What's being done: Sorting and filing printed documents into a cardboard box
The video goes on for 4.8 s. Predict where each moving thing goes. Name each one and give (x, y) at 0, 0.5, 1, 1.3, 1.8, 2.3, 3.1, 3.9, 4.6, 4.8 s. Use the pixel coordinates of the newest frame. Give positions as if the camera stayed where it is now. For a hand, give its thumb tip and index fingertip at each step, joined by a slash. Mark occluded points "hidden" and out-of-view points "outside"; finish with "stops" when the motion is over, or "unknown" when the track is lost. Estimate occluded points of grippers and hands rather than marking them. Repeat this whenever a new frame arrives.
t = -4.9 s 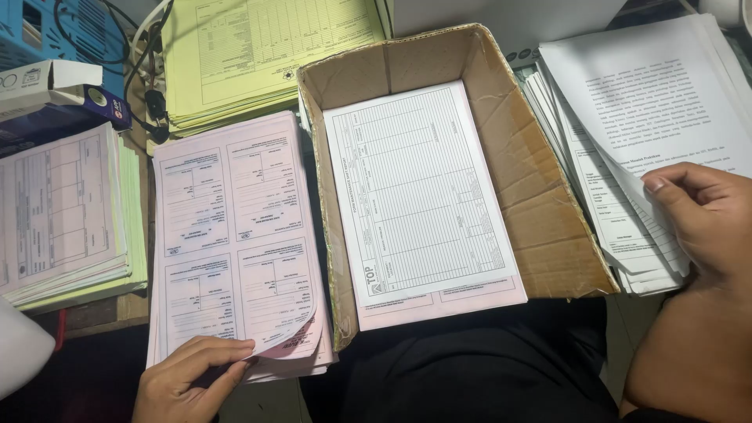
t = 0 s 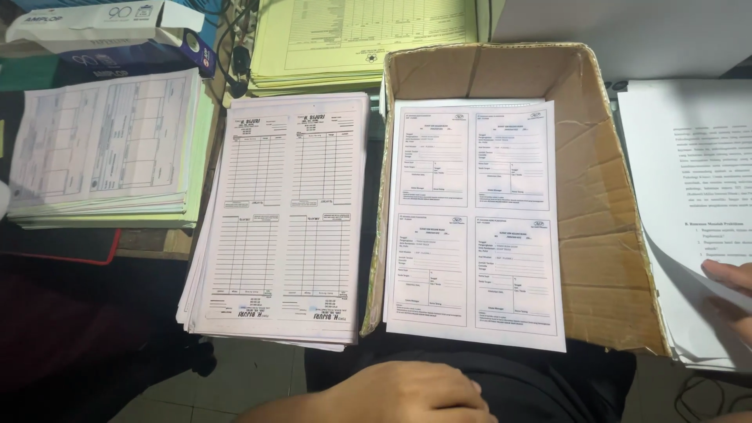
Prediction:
white sheet with paragraphs of text: hidden hidden (570, 189) (476, 196) (474, 195) (501, 200) stops
blank white sheet: hidden (719, 218) (719, 218) (719, 218) (719, 218) (719, 218) outside outside (719, 211) (719, 213)
left hand: outside/(489, 413) (475, 330)/(483, 306) (480, 335)/(482, 312) (474, 333)/(477, 308) (493, 415)/(488, 405) (348, 413)/(353, 408) (317, 349)/(323, 310) (298, 335)/(319, 314) (291, 327)/(287, 323) (290, 333)/(276, 318)

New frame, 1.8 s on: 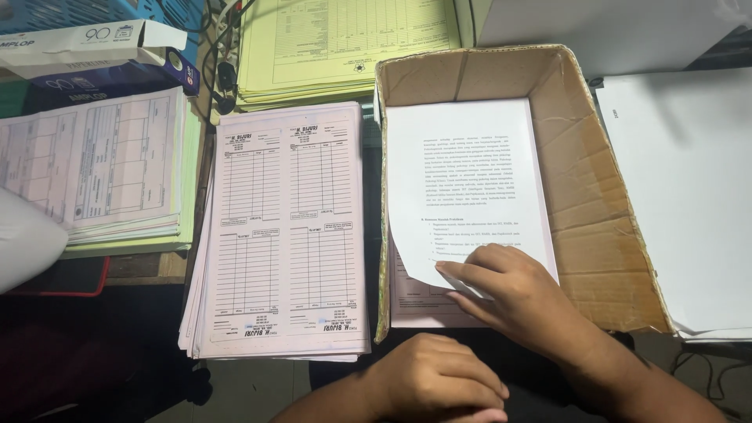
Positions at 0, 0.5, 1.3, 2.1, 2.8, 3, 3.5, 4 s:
white sheet with paragraphs of text: (466, 194) (495, 195) stops
pink invoice sheet with black tables: (286, 226) (286, 226) (286, 226) (294, 224) (287, 230) (289, 232) (289, 220) (474, 250)
blank white sheet: (687, 197) (687, 197) outside (724, 181) (694, 193) (693, 194) (699, 192) (699, 190)
left hand: (505, 409)/(499, 399) (363, 421)/(366, 415) (321, 361)/(324, 321) (300, 349)/(321, 325) (294, 341)/(290, 337) (293, 347)/(278, 333) (305, 313)/(309, 304) (561, 354)/(581, 335)
right hand: (451, 294)/(442, 267) (664, 372)/(614, 336) (679, 235)/(686, 231) outside (724, 221)/(723, 218) (721, 222)/(720, 219) (718, 224)/(712, 218) (704, 240)/(700, 218)

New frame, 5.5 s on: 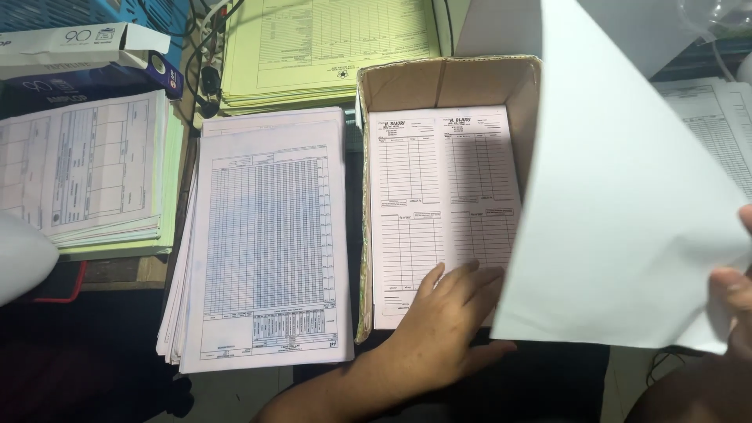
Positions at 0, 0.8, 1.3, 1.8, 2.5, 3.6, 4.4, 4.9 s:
blank white sheet: (611, 211) (459, 236) (455, 230) (451, 228) (452, 215) stops
left hand: (512, 351)/(506, 277) outside (493, 387)/(488, 369) (418, 336)/(412, 290) (401, 315)/(424, 292) (446, 331)/(456, 316) (405, 389)/(391, 371) (334, 368)/(359, 250)
right hand: (716, 271)/(744, 219) (515, 329)/(510, 255) (496, 315)/(489, 258) (449, 356)/(418, 304) (455, 333)/(426, 278) (497, 325)/(473, 290) unknown

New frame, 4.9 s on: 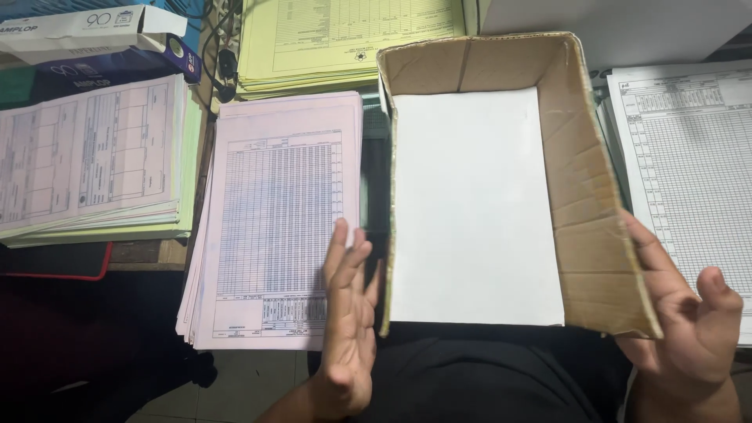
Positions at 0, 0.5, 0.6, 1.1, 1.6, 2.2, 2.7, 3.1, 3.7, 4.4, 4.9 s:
white sheet with black grid: (696, 188) (696, 188) (696, 188) (696, 188) (696, 188) outside outside outside (699, 185) stops
left hand: (331, 375)/(368, 246) (401, 359)/(397, 283) (412, 345)/(407, 318) (481, 324)/(495, 313) (464, 304)/(491, 286) (471, 327)/(490, 282) (509, 349)/(510, 303) outside/(506, 410) (305, 357)/(303, 338) (285, 337)/(281, 328) (294, 331)/(274, 337)
right hand: (712, 268)/(615, 209) (631, 305)/(619, 228) (631, 302)/(653, 262) (540, 344)/(537, 326) (724, 236)/(723, 223) (658, 246)/(681, 226) (690, 249)/(695, 249) (713, 245)/(721, 230) (694, 288)/(692, 241) (707, 274)/(696, 238) (708, 276)/(698, 242)

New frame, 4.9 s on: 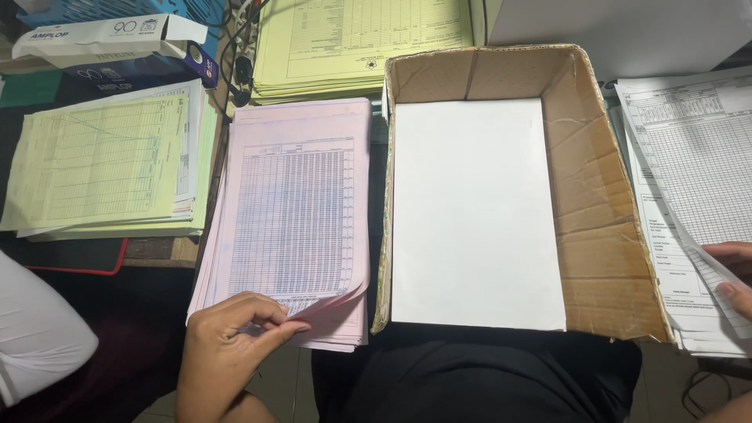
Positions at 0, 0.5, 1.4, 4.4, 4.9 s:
pink sheet with blue grid: (295, 217) (296, 216) (292, 211) (309, 210) (303, 213)
left hand: (306, 327)/(286, 332) (302, 314)/(301, 291) (250, 296)/(225, 274) (314, 286)/(314, 276) (307, 293)/(309, 282)

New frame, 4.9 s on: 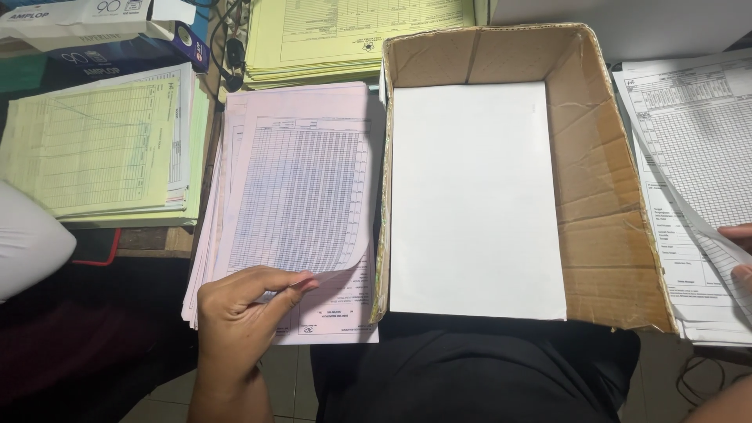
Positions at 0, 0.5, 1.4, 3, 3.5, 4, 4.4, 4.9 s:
pink sheet with blue grid: (300, 203) (315, 220) (496, 255) (493, 195) stops
white sheet with black grid: hidden hidden (740, 181) hidden (632, 198) (559, 177) (497, 194) (496, 215)
left hand: (305, 286)/(307, 275) (250, 327)/(288, 311) (559, 117)/(578, 136) (476, 365)/(460, 340) (494, 318)/(491, 295) (504, 304)/(491, 312) (525, 359)/(493, 355) (408, 399)/(410, 409)

